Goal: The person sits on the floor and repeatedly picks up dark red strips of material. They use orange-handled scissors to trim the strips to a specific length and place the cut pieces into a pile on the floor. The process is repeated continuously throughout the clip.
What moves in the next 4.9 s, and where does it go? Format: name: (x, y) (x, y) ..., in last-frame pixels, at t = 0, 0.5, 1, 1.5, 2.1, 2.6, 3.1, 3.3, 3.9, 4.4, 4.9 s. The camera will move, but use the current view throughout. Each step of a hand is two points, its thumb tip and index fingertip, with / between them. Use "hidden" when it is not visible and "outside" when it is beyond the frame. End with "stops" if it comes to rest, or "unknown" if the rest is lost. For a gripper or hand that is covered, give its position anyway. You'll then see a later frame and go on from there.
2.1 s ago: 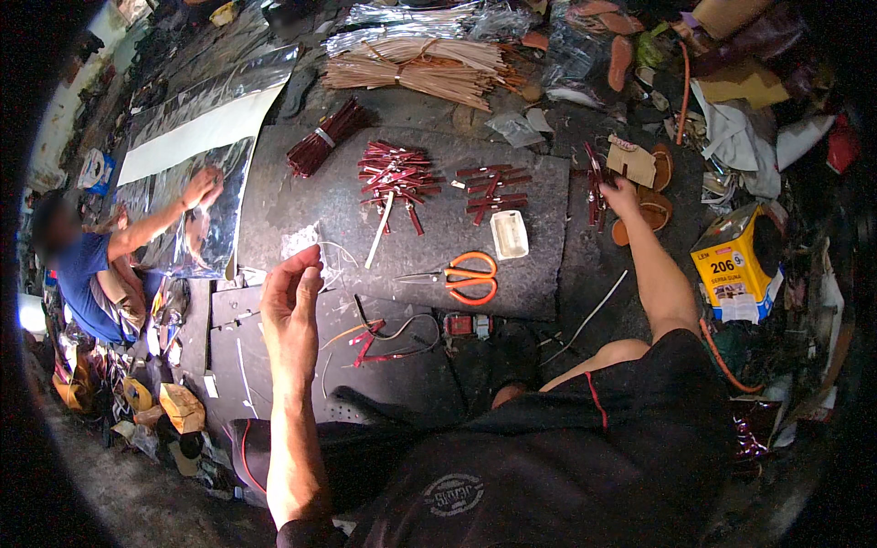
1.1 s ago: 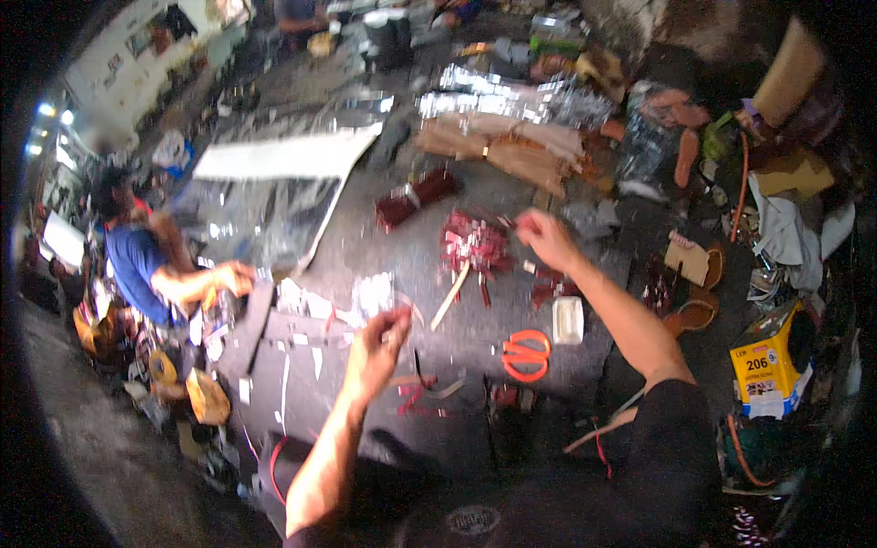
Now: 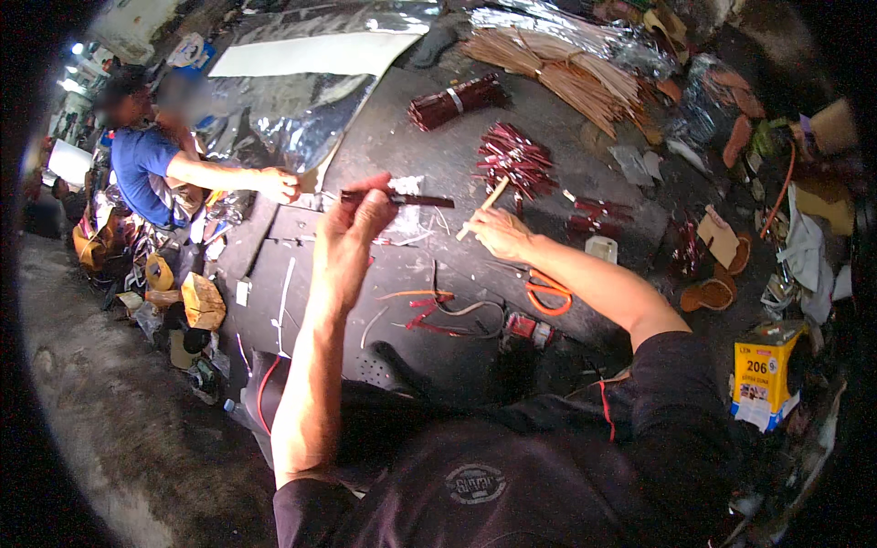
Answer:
dark red buckled strap: (397, 199) (290, 220) (257, 234) (293, 264) (230, 343) (221, 286) (304, 238) (317, 237) (341, 246) (362, 248) (369, 244)
thin red strip with tan backing: (482, 208) (488, 212) (487, 227) (449, 175) (462, 239) (489, 240) (506, 265) (497, 258) (497, 258) hidden hidden
left hand: (377, 194)/(384, 179) (340, 203)/(358, 194) (340, 203)/(358, 193) (389, 211)/(390, 205) (411, 224)/(404, 213) (350, 197)/(365, 180) (375, 205)/(394, 190) (383, 207)/(406, 193) (396, 214)/(418, 200) (418, 222)/(421, 209) (410, 221)/(417, 213)
right hand: (481, 241)/(475, 232) (486, 228)/(482, 227) (483, 233)/(476, 228) (448, 171)/(450, 172) (455, 204)/(446, 243) (451, 209)/(442, 213) (446, 211)/(443, 217) (445, 209)/(444, 214) (443, 212)/(445, 216) (443, 220)/(450, 225) (451, 221)/(464, 230)

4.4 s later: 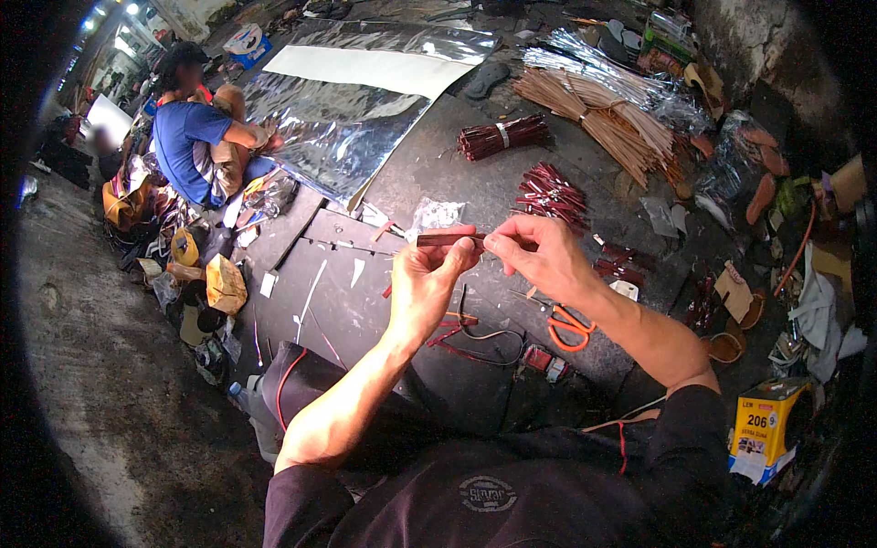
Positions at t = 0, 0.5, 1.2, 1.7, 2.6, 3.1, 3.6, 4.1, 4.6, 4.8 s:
orange-handled scissors: (560, 319) (560, 319) (561, 320) (546, 291) (511, 276) (508, 267) (547, 304) (552, 314) stops
dark red buckled strap: (469, 240) (463, 243) (432, 216) (414, 197) (430, 201) (433, 209) (416, 198) (484, 252) (484, 267) (470, 252)
thin red strip with tan backing: hidden hidden (475, 220) (457, 191) (455, 215) (453, 232) (496, 244) stops
left hand: (466, 241)/(469, 230) (459, 239)/(465, 233) (434, 214)/(433, 207) (410, 196)/(410, 184) (418, 204)/(429, 188) (431, 213)/(431, 193) (408, 199)/(411, 192) (491, 256)/(487, 247) (480, 274)/(479, 251) (474, 256)/(467, 232)
right hand: (490, 243)/(493, 248) (497, 245)/(505, 255) (562, 319)/(571, 304) (546, 295)/(544, 294) (503, 305)/(508, 275) (503, 297)/(520, 266) (543, 319)/(555, 298) (500, 267)/(505, 262) (495, 278)/(496, 275) (489, 264)/(488, 257)

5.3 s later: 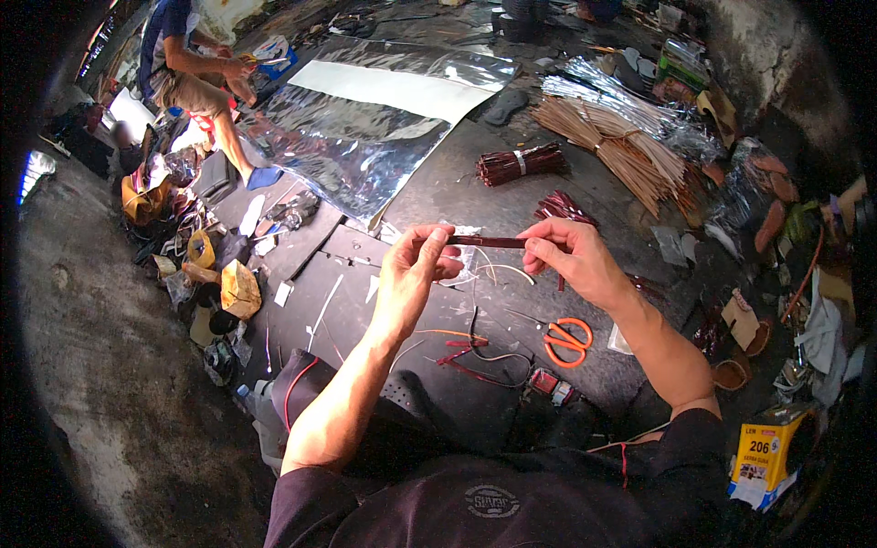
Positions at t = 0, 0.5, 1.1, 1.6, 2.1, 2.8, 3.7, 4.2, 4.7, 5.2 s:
dark red buckled strap: (485, 241) (494, 238) (659, 197) (713, 334) hidden hidden hidden hidden hidden hidden
dark red buckled strap: hidden hidden (650, 280) (650, 280) (646, 281) (580, 225) (423, 230) (449, 255) (477, 251) (469, 244)
thin red strip with tan backing: (508, 269) (508, 269) (508, 269) (508, 269) (508, 269) (508, 269) (533, 259) (558, 249) (530, 263) hidden
left hand: (441, 233)/(449, 233) (437, 241)/(449, 233) (448, 254)/(449, 237) (467, 272)/(470, 258) (482, 283)/(485, 280) (466, 260)/(477, 266) (397, 226)/(418, 219) (443, 250)/(452, 243) (477, 255)/(479, 244) (446, 241)/(466, 237)
right hand: (531, 244)/(522, 244) (550, 231)/(533, 227) (671, 212)/(660, 208) (723, 341)/(727, 342) (645, 282)/(644, 276) (574, 233)/(571, 222) (503, 259)/(508, 253) (536, 213)/(524, 209) (519, 272)/(505, 256) (511, 262)/(506, 266)

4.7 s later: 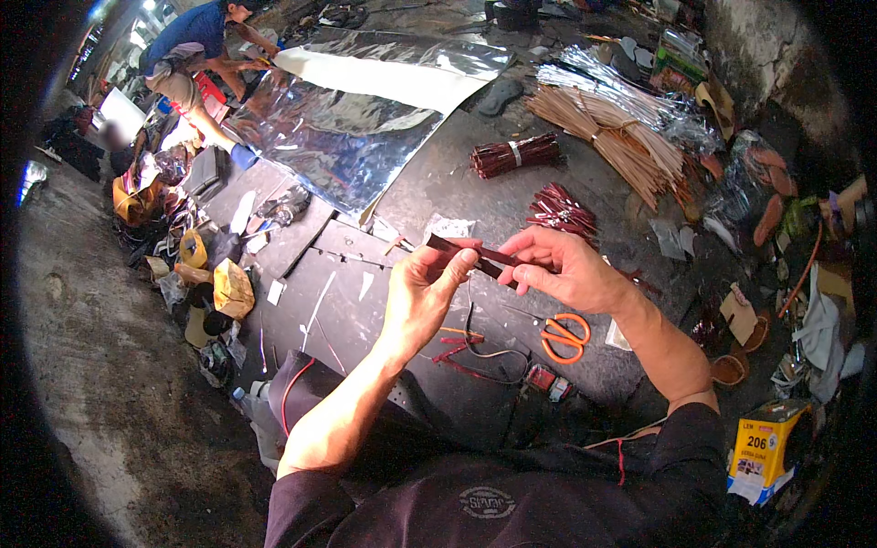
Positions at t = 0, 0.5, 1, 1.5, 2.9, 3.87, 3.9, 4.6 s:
orange-handled scissors: (556, 333) (556, 333) (556, 333) (556, 333) (556, 333) (549, 336) (550, 337) (527, 303)
dark red buckled strap: (473, 259) (464, 249) (470, 253) (479, 260) (470, 262) (440, 246) (439, 246) (420, 229)
thin red strip with tan backing: (528, 263) hidden hidden hidden hidden hidden hidden (476, 207)
left hand: (472, 255)/(475, 243) (439, 241)/(461, 235) (451, 250)/(475, 246) (480, 266)/(479, 254) (467, 257)/(474, 255) (433, 244)/(435, 231) (433, 243)/(436, 229) (414, 229)/(419, 216)
right hand: (517, 273)/(502, 256) (508, 262)/(503, 266) (497, 260)/(498, 268) (496, 263)/(498, 270) (511, 258)/(516, 273) (552, 360)/(556, 324) (555, 357)/(559, 322) (514, 336)/(533, 293)

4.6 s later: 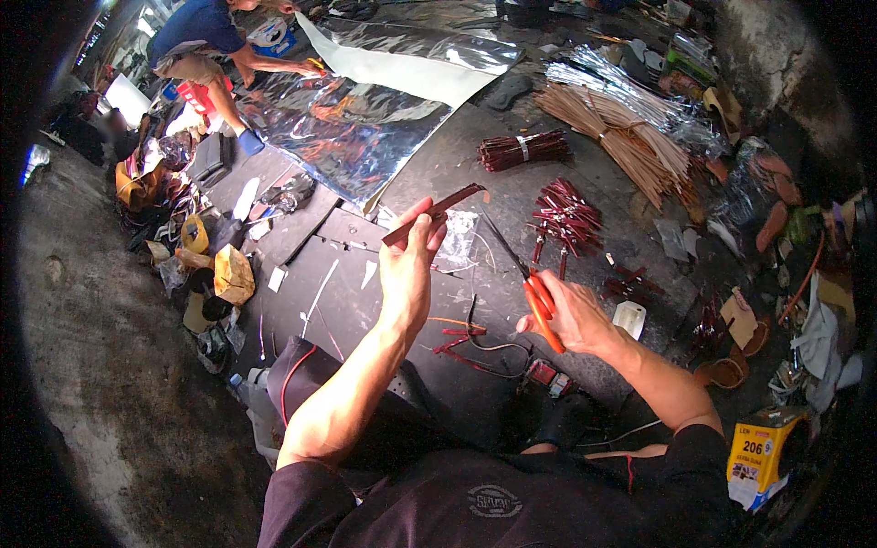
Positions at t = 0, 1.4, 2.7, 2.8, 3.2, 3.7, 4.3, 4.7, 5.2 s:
orange-handled scissors: (534, 295) (537, 276) (571, 330) stops
dark red buckled strap: (432, 214) (447, 218) (470, 241) (486, 261) (480, 254) (467, 252) (726, 286) hidden hidden
dark red buckled strap: hidden hidden hidden hidden hidden hidden (641, 281) (626, 271) (653, 242)
thin red strip with tan backing: (486, 196) (494, 199) hidden hidden hidden hidden (518, 265) stops
left hand: (423, 215)/(428, 203) (441, 221)/(441, 205) (458, 235)/(461, 232) (477, 253)/(476, 251) (490, 259)/(488, 250) (484, 259)/(481, 247) (507, 284)/(506, 262) (511, 292)/(517, 274) (510, 293)/(509, 282)
right hand: (519, 328)/(539, 286) (519, 313)/(549, 257) (567, 322)/(573, 311) (555, 290)/(556, 281) (504, 269)/(508, 262) (498, 265)/(491, 274) (723, 291)/(730, 285) (638, 270)/(638, 254) (653, 246)/(655, 240)

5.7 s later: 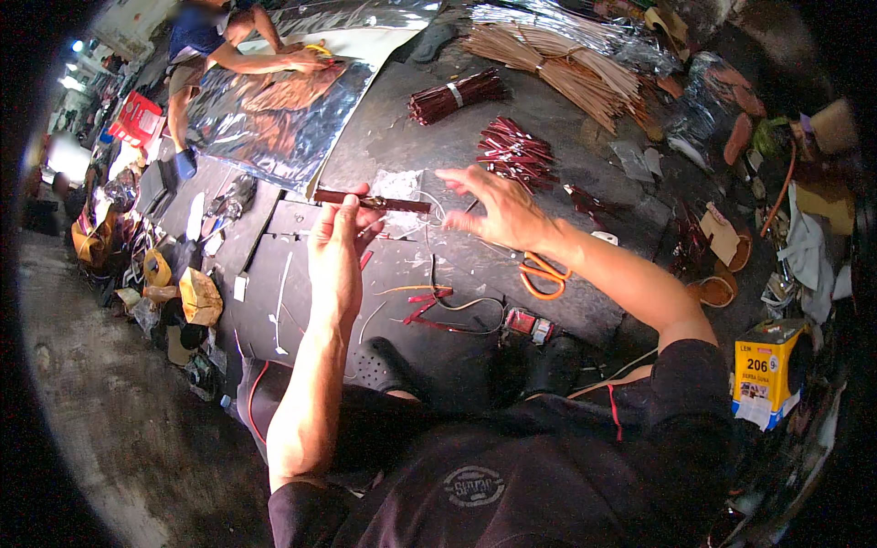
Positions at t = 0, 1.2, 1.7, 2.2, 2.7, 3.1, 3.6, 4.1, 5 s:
dark red buckled strap: (373, 201) (382, 202) (407, 201) (420, 203) (414, 206) (410, 205) (417, 215) (420, 215) (466, 339)
thin red strip with tan backing: hidden (453, 193) (507, 157) (526, 137) (502, 157) (496, 170) hidden hidden (513, 208)
left hand: (353, 200)/(367, 190) (349, 199)/(370, 188) (383, 197)/(396, 187) (402, 207)/(408, 182) (403, 208)/(408, 188) (386, 207)/(390, 193) (394, 222)/(392, 212) (399, 218)/(399, 183) (400, 209)/(399, 198)
right hand: (453, 223)/(448, 195) (462, 197)/(464, 192) (497, 166)/(503, 157) (522, 150)/(526, 141) (521, 152)/(524, 151) (512, 181)/(519, 179) (543, 197)/(542, 181) (542, 176)/(547, 171) (428, 263)/(432, 237)

